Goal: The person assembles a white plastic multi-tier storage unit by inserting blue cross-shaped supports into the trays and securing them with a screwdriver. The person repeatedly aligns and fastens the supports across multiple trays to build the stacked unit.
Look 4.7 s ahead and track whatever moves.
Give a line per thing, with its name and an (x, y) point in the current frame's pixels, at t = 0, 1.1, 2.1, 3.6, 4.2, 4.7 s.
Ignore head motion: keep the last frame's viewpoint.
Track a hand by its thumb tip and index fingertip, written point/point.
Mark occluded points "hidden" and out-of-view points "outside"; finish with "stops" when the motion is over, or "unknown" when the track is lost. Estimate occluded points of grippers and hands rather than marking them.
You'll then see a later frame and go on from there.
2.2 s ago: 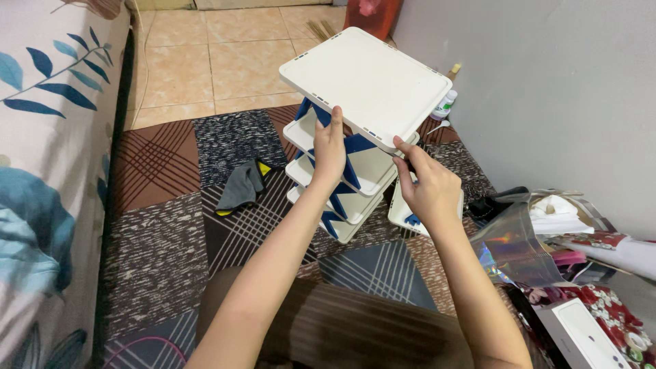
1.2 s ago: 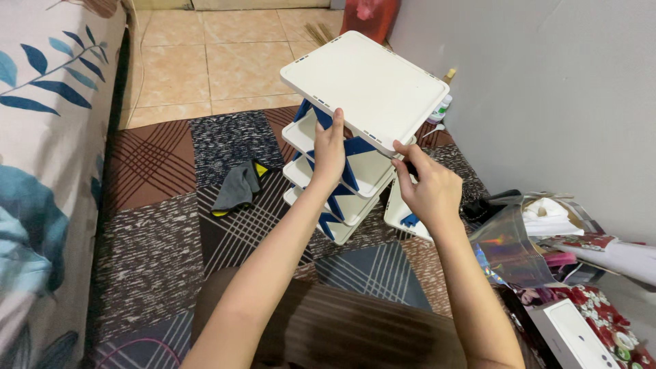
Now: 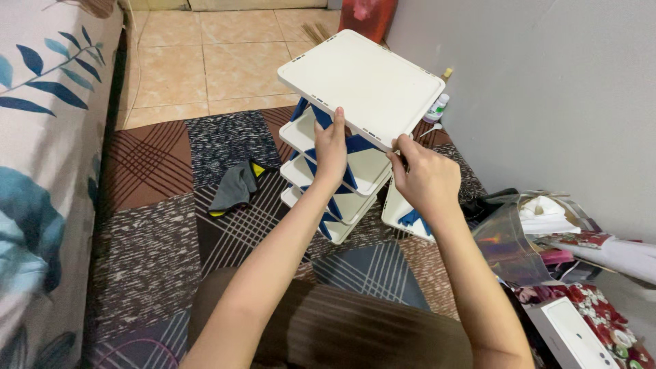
black-handled screwdriver: (404, 161) (403, 164) (406, 163) (409, 110) (406, 116) (389, 126)
left hand: (339, 112)/(348, 120) (338, 108)/(348, 115) (338, 108)/(348, 117) (373, 148)/(348, 146) stops
right hand: (390, 153)/(397, 148) (391, 153)/(396, 140) (392, 155)/(394, 140) (399, 128)/(405, 134) (396, 134)/(400, 137) (390, 142)/(396, 144)

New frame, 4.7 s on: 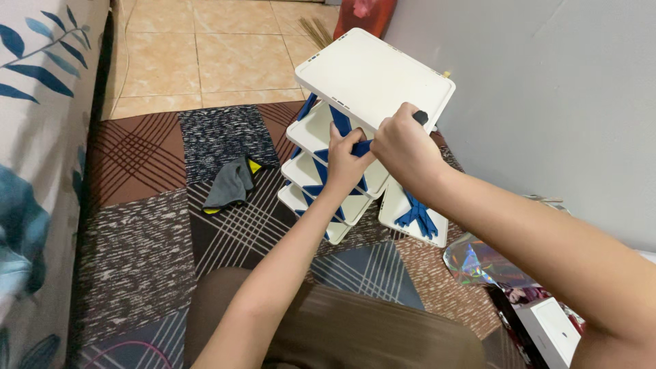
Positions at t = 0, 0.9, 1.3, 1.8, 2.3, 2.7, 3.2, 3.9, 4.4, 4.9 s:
white tiered rack with blue cross supports: (358, 129) (361, 136) (363, 137) (365, 135) (366, 142) (359, 148) (355, 157) (357, 149) (366, 141) (367, 138)
black-handled screwdriver: (404, 129) (423, 113) (415, 101) (404, 113) (428, 126) (456, 141) (451, 165) (453, 167) (411, 183) (415, 172)
left hand: (384, 149)/(361, 146) (384, 153)/(359, 150) (384, 153)/(359, 152) (383, 154)/(361, 150) (381, 155)/(356, 150) (363, 171)/(349, 158) (354, 198)/(342, 178) (359, 173)/(343, 157) (380, 146)/(354, 145) (382, 141)/(356, 140)
right hand: (404, 145)/(411, 147) (412, 132)/(411, 130) (401, 132)/(404, 131) (396, 138)/(407, 142) (412, 134)/(408, 132) (442, 140)/(438, 136) (437, 165)/(438, 160) (441, 165)/(436, 147) (404, 179)/(415, 156) (406, 163)/(414, 132)

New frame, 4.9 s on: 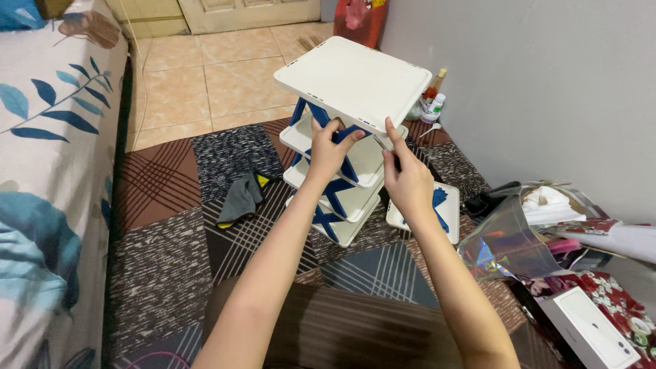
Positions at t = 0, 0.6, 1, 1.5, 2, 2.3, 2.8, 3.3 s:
white tiered rack with blue cross supports: (347, 133) (345, 128) (346, 124) (332, 120) (347, 132) (355, 131) (347, 134) (342, 133)
black-handled screwdriver: (395, 159) (394, 155) (394, 136) (402, 123) (433, 131) (437, 135) (400, 154) (384, 147)
left hand: (364, 134)/(341, 137) (363, 131)/(340, 135) (370, 130)/(345, 134) (372, 126)/(348, 130) (384, 160)/(383, 131) (388, 130)/(387, 104) (365, 125)/(379, 94) (365, 122)/(376, 93)
right hand: (386, 151)/(388, 121) (382, 146)/(385, 121) (384, 132)/(391, 121) (392, 119)/(397, 111) (421, 127)/(416, 103) (432, 135)/(444, 116) (394, 158)/(402, 145) (377, 154)/(387, 141)

